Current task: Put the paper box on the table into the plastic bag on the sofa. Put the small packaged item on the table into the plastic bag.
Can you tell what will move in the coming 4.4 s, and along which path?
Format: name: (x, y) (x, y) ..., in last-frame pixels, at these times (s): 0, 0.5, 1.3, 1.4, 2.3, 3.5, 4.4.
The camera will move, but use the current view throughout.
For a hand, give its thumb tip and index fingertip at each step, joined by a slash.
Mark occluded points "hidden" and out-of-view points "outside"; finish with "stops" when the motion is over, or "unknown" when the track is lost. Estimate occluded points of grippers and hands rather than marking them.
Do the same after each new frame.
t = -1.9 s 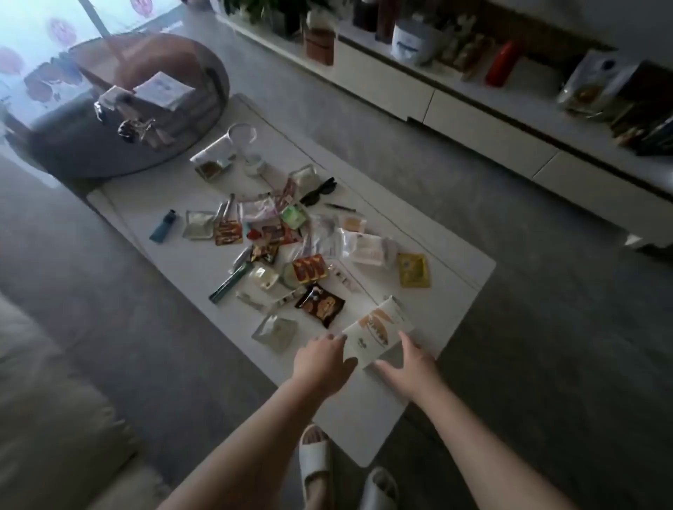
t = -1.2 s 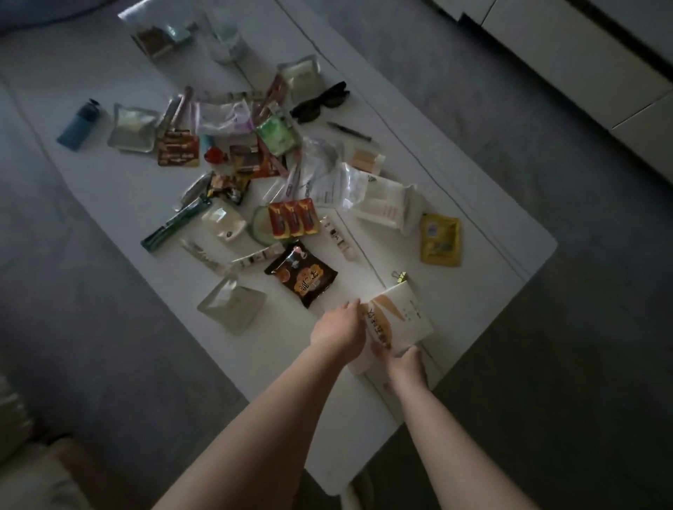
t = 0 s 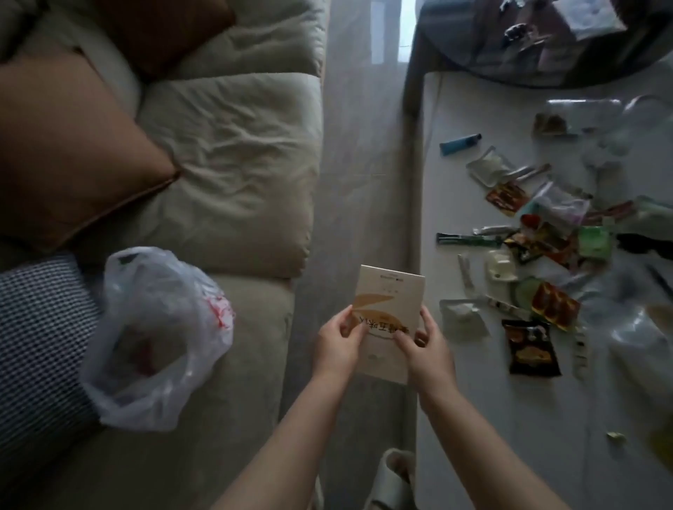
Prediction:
white and orange paper box: (385, 322) (153, 302) (149, 326) (156, 326) (155, 312) (157, 297) (159, 295)
left hand: (366, 322)/(354, 304) (107, 311)/(122, 305) (137, 346)/(115, 321) (150, 350)/(124, 321) (158, 358)/(145, 321) (108, 331)/(88, 291) (334, 357)/(328, 334)
right hand: (390, 331)/(413, 302) (154, 313)/(176, 288) (154, 339)/(154, 327) (156, 339)/(156, 317) (173, 364)/(161, 329) (183, 334)/(163, 310) (359, 375)/(374, 365)

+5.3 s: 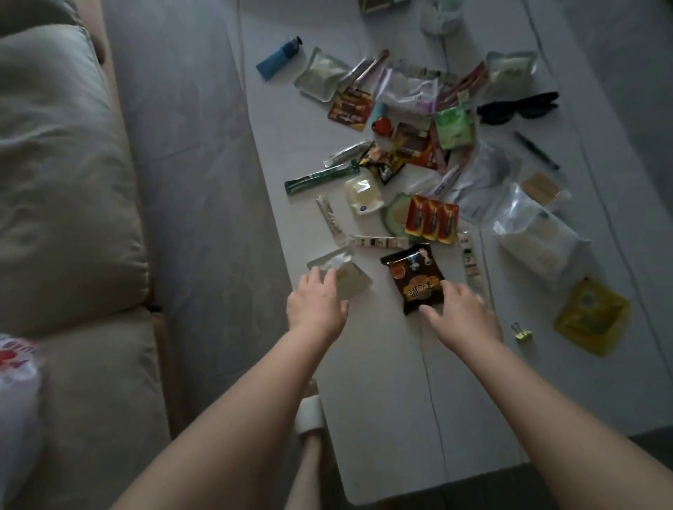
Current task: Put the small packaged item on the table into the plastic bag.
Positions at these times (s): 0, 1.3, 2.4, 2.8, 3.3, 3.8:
pale silver square sachet: (343, 273) (221, 316) outside outside outside outside
dark brown snack packet: (415, 278) (260, 321) outside outside outside outside
left hand: (347, 294)/(331, 263) (193, 326)/(199, 329) outside outside outside outside
right hand: (421, 301)/(443, 279) (267, 332)/(279, 308) outside outside outside outside

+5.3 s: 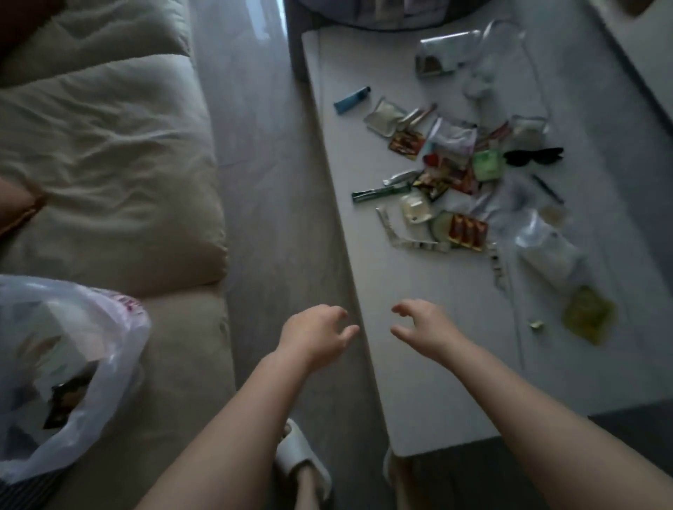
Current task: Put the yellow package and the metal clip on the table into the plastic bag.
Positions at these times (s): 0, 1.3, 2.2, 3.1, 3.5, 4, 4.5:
yellow packet: (588, 313) (611, 312) (605, 348) (473, 314) (326, 267) (38, 340) (34, 385)
white printed stick sachet: (496, 265) (517, 264) (515, 270) (412, 265) (256, 230) outside outside
left hand: (359, 323)/(347, 312) (515, 289)/(507, 279) (493, 283)/(494, 275) (400, 277)/(400, 276) (264, 243)/(265, 247) outside/(4, 365) outside
right hand: (389, 323)/(390, 305) (590, 309)/(602, 307) (595, 336)/(590, 336) (460, 281)/(469, 290) (310, 223)/(321, 225) (35, 320)/(46, 303) (11, 356)/(16, 333)

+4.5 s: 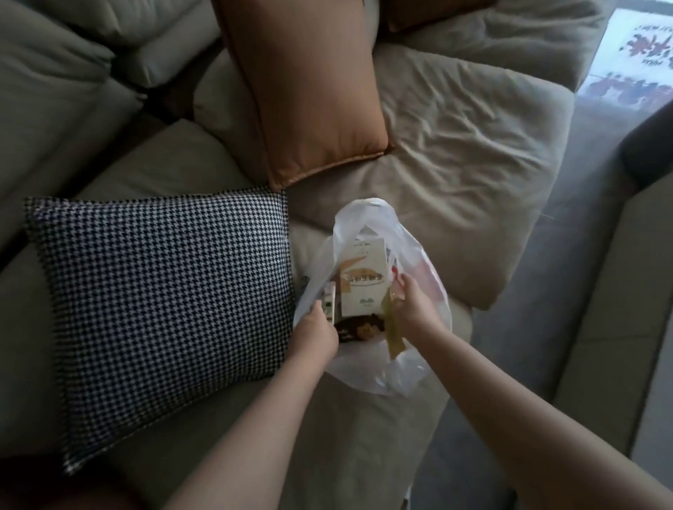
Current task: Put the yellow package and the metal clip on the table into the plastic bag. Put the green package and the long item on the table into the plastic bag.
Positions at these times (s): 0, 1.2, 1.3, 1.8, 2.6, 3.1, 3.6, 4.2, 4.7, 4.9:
yellow packet: (393, 324) (400, 369) (400, 367) (352, 332) stops
left hand: (322, 320)/(318, 299) (368, 368)/(376, 360) (368, 368)/(374, 359) (347, 356)/(354, 350) (559, 370)/(525, 353) outside outside outside outside outside
right hand: (395, 290)/(394, 270) (422, 377)/(400, 344) (407, 358)/(399, 341) (371, 301)/(359, 289) (593, 369)/(593, 351) outside outside outside outside outside

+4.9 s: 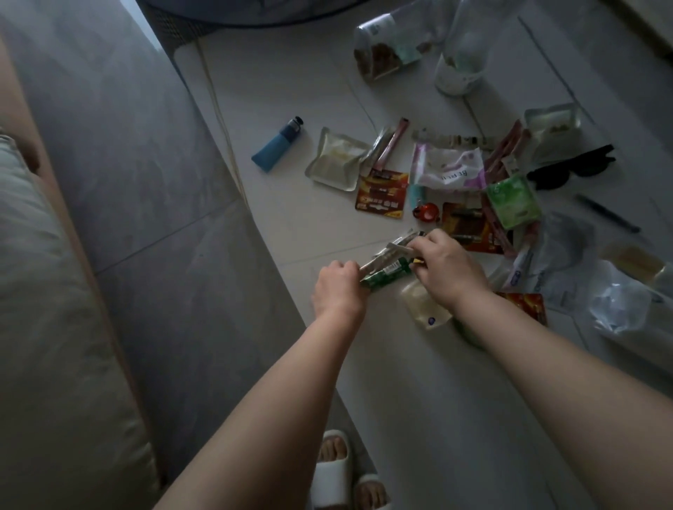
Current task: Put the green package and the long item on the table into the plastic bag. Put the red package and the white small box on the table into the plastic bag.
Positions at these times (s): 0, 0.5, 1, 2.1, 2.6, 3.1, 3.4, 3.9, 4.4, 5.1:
white printed stick sachet: (370, 267) (356, 278) (301, 288) outside outside outside outside outside hidden hidden
white printed stick sachet: (406, 250) (384, 257) (352, 248) outside outside outside outside outside hidden hidden
long green stick packet: (379, 278) (361, 285) (306, 281) outside outside outside outside stops
clear silvery wrapped stick: (397, 243) (379, 269) (342, 241) outside outside hidden hidden hidden hidden hidden
left hand: (363, 285)/(354, 273) (337, 284)/(335, 277) (290, 306)/(285, 308) outside outside outside outside outside outside (457, 335)/(437, 310)
right hand: (410, 259)/(407, 248) (395, 259)/(387, 242) (345, 260)/(348, 262) outside outside outside outside outside outside/(504, 464) (544, 380)/(544, 338)

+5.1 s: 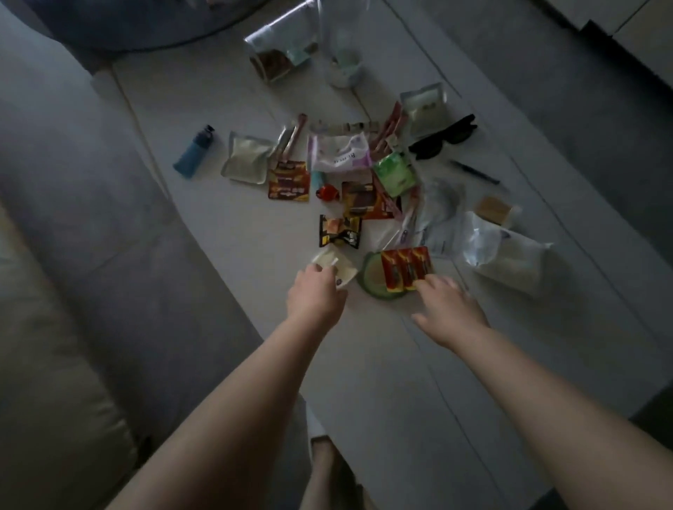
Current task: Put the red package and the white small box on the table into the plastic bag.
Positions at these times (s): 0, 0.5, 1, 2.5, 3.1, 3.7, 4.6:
red and yellow battery pack: (406, 268) (402, 270) (404, 283) (243, 430) outside outside outside
small cream-white pack: (335, 266) (341, 267) (343, 258) (179, 442) outside outside hidden
small black and yellow snack packet: (340, 231) (340, 231) (341, 228) outside outside outside outside
left hand: (344, 286)/(333, 270) (327, 263)/(320, 244) (337, 255)/(326, 249) (162, 450)/(162, 456) outside outside outside
right hand: (410, 309)/(414, 279) (406, 273)/(401, 238) (412, 279)/(411, 269) (226, 417)/(239, 381) outside outside outside

